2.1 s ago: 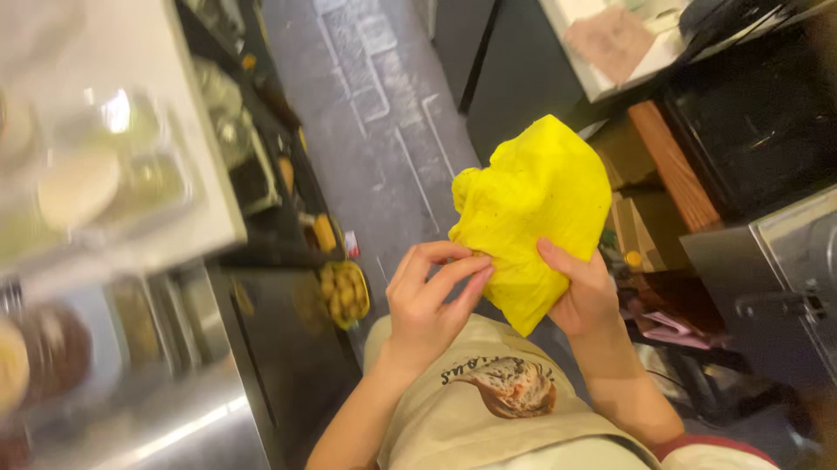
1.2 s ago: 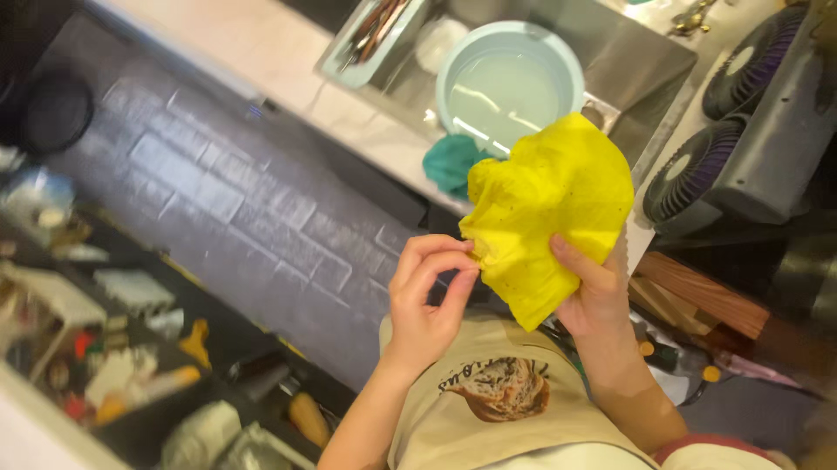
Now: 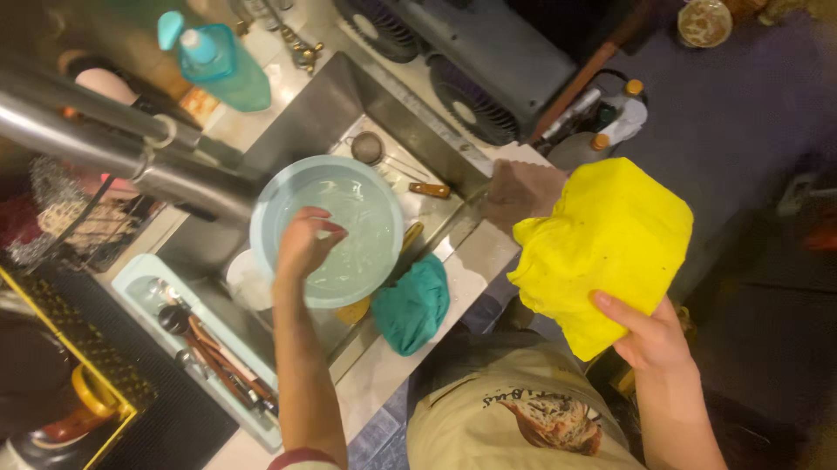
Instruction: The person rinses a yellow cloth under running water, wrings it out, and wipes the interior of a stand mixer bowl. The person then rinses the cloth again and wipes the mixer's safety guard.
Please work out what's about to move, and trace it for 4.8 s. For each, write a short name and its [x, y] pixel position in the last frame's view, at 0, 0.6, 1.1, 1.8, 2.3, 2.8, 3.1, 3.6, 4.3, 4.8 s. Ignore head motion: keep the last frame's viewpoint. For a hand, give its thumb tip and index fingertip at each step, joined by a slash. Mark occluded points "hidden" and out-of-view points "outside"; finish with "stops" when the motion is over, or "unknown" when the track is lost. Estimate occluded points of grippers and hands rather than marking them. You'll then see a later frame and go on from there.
yellow cloth: [605, 253] outside outside outside outside outside outside outside outside outside
left hand: [337, 241]/[330, 236] [638, 239]/[643, 230] outside outside outside outside outside outside outside outside
right hand: [604, 300]/[600, 259] outside outside outside outside outside outside outside outside outside

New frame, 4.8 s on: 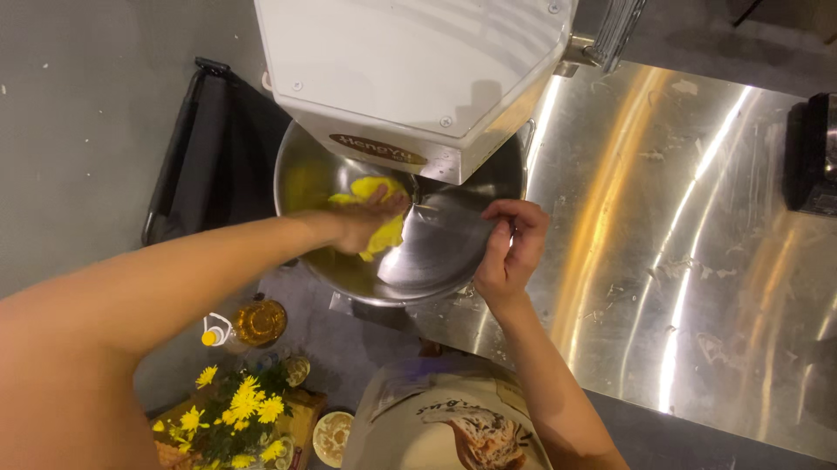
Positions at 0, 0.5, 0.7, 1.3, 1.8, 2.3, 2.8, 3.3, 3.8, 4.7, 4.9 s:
yellow cloth: [375, 213] [429, 241] [448, 200] [364, 196] [498, 155] [294, 119] [405, 137] [495, 151] [537, 157] [280, 76] [277, 94]
left hand: [353, 232]/[402, 197] [431, 274]/[453, 254] [446, 243]/[458, 224] [344, 212]/[358, 184] [479, 183]/[489, 161] [311, 196]/[305, 180] [350, 149]/[350, 139] [488, 156]/[489, 141] [546, 191]/[539, 130] [284, 75]/[282, 74] [274, 94]/[273, 57]
right hand: [504, 222]/[506, 204] [505, 222]/[505, 203] [504, 224]/[501, 206] [502, 225]/[494, 210] [504, 226]/[548, 185] [509, 218]/[548, 178] [506, 221]/[527, 185] [513, 220]/[537, 188] [590, 221]/[551, 181] [633, 319]/[602, 287] [630, 329]/[604, 297]

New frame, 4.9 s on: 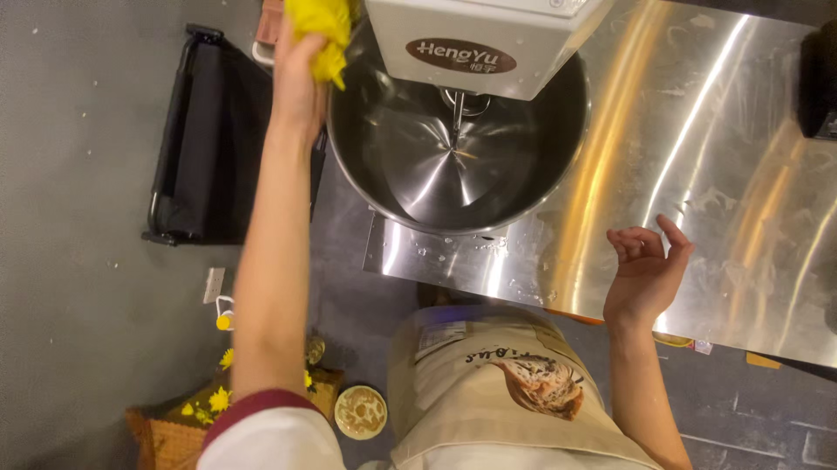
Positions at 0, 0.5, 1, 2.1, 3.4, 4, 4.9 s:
yellow cloth: [322, 31] [382, 193] [641, 35] [415, 77] outside [379, 117] outside
left hand: [320, 31]/outside [387, 209]/[398, 176] [584, 89]/[689, 57] [412, 96]/[445, 86] [371, 13]/outside [379, 117]/[385, 90] outside
right hand: [692, 245]/[660, 221] [633, 270]/[607, 251] [721, 355]/[687, 327] [604, 191]/[604, 162] [578, 155]/[612, 119] [570, 150]/[604, 115] outside

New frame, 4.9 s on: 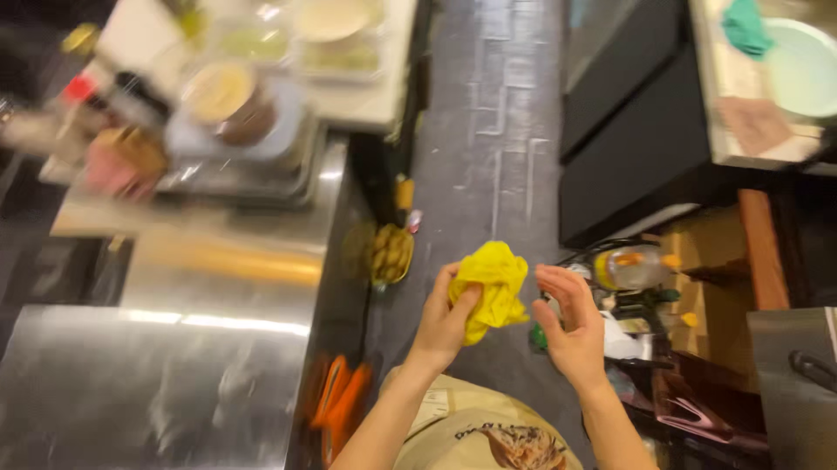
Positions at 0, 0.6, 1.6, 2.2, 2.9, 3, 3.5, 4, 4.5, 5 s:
yellow cloth: [489, 287] outside outside outside outside outside outside outside outside outside
light blue plastic basin: [800, 68] [800, 68] [818, 39] outside outside outside outside outside outside [768, 113]
left hand: [475, 280]/[477, 266] [648, 4]/[665, 4] outside outside outside outside outside outside [825, 57]/[831, 69] [749, 53]/[764, 55]
right hand: [535, 304]/[540, 277] [677, 41]/[683, 33] [814, 92]/[818, 93] outside [823, 97]/[829, 96] [808, 112]/[817, 114] [809, 108]/[806, 133] outside outside [743, 145]/[774, 166]

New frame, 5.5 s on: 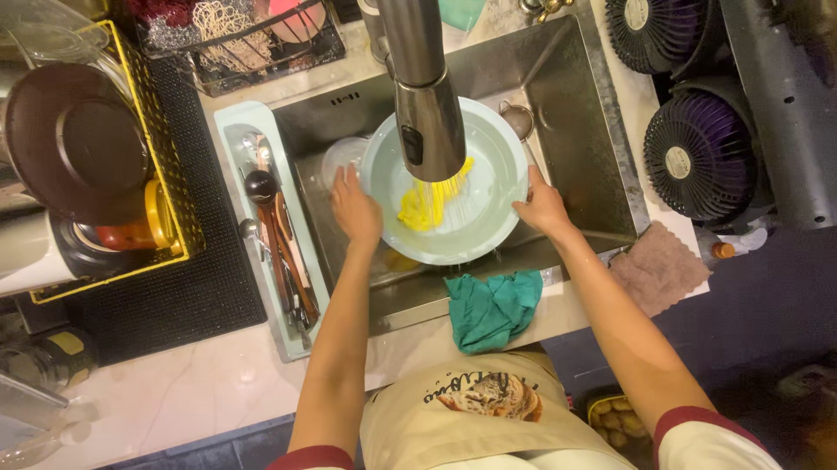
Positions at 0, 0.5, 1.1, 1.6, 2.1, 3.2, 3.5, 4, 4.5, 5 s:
yellow cloth: [432, 198] [407, 205] [429, 202] [395, 267] [408, 292] [365, 332] [372, 299] [397, 266] [410, 258] [317, 294]
light blue plastic basin: [445, 180] [406, 189] stops
left hand: [360, 193]/[347, 168] [445, 227]/[445, 203] [422, 186]/[426, 183] [423, 193]/[422, 187] [427, 184]/[428, 178] [414, 167]/[416, 162] [430, 201]/[427, 180] [415, 176]/[418, 154] [382, 185]/[393, 172] [369, 176]/[376, 161]
right hand: [515, 204]/[527, 173] [514, 207]/[509, 192] [442, 208]/[438, 186] [437, 173]/[429, 182] [460, 178]/[448, 170] [430, 193]/[430, 188] [445, 145]/[438, 145] [487, 118]/[478, 127] [545, 103]/[530, 114] [445, 164]/[435, 161]

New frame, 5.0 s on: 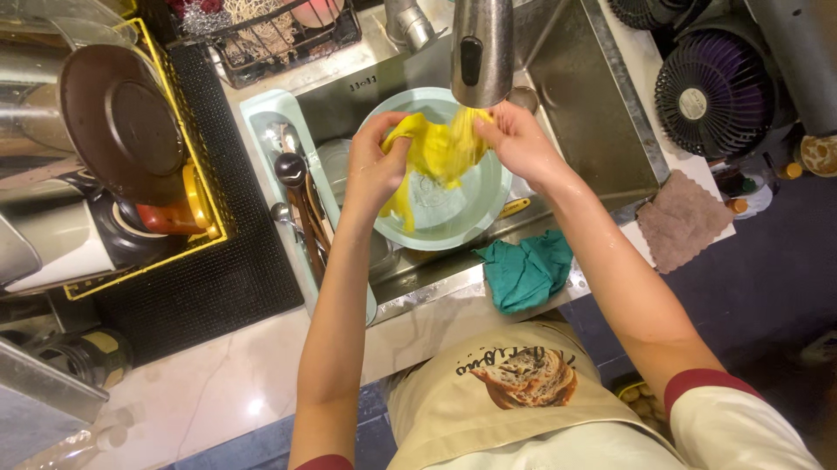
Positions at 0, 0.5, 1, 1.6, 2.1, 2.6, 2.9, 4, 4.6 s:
yellow cloth: [434, 150] [431, 153] [425, 132] [427, 174] [434, 181] [422, 172] [420, 170] [422, 175] [435, 179]
left hand: [406, 135]/[412, 120] [376, 141]/[380, 126] [366, 109]/[367, 96] [431, 211]/[429, 199] [466, 198]/[450, 163] [450, 179]/[423, 152] [463, 196]/[448, 171] [449, 195]/[424, 168] [463, 199]/[447, 175]
right hand: [476, 122]/[465, 122] [494, 105]/[481, 95] [521, 34]/[515, 35] [486, 190]/[482, 167] [499, 186]/[496, 156] [495, 184]/[489, 158] [496, 183]/[489, 154] [499, 181]/[485, 150] [499, 183]/[486, 148]

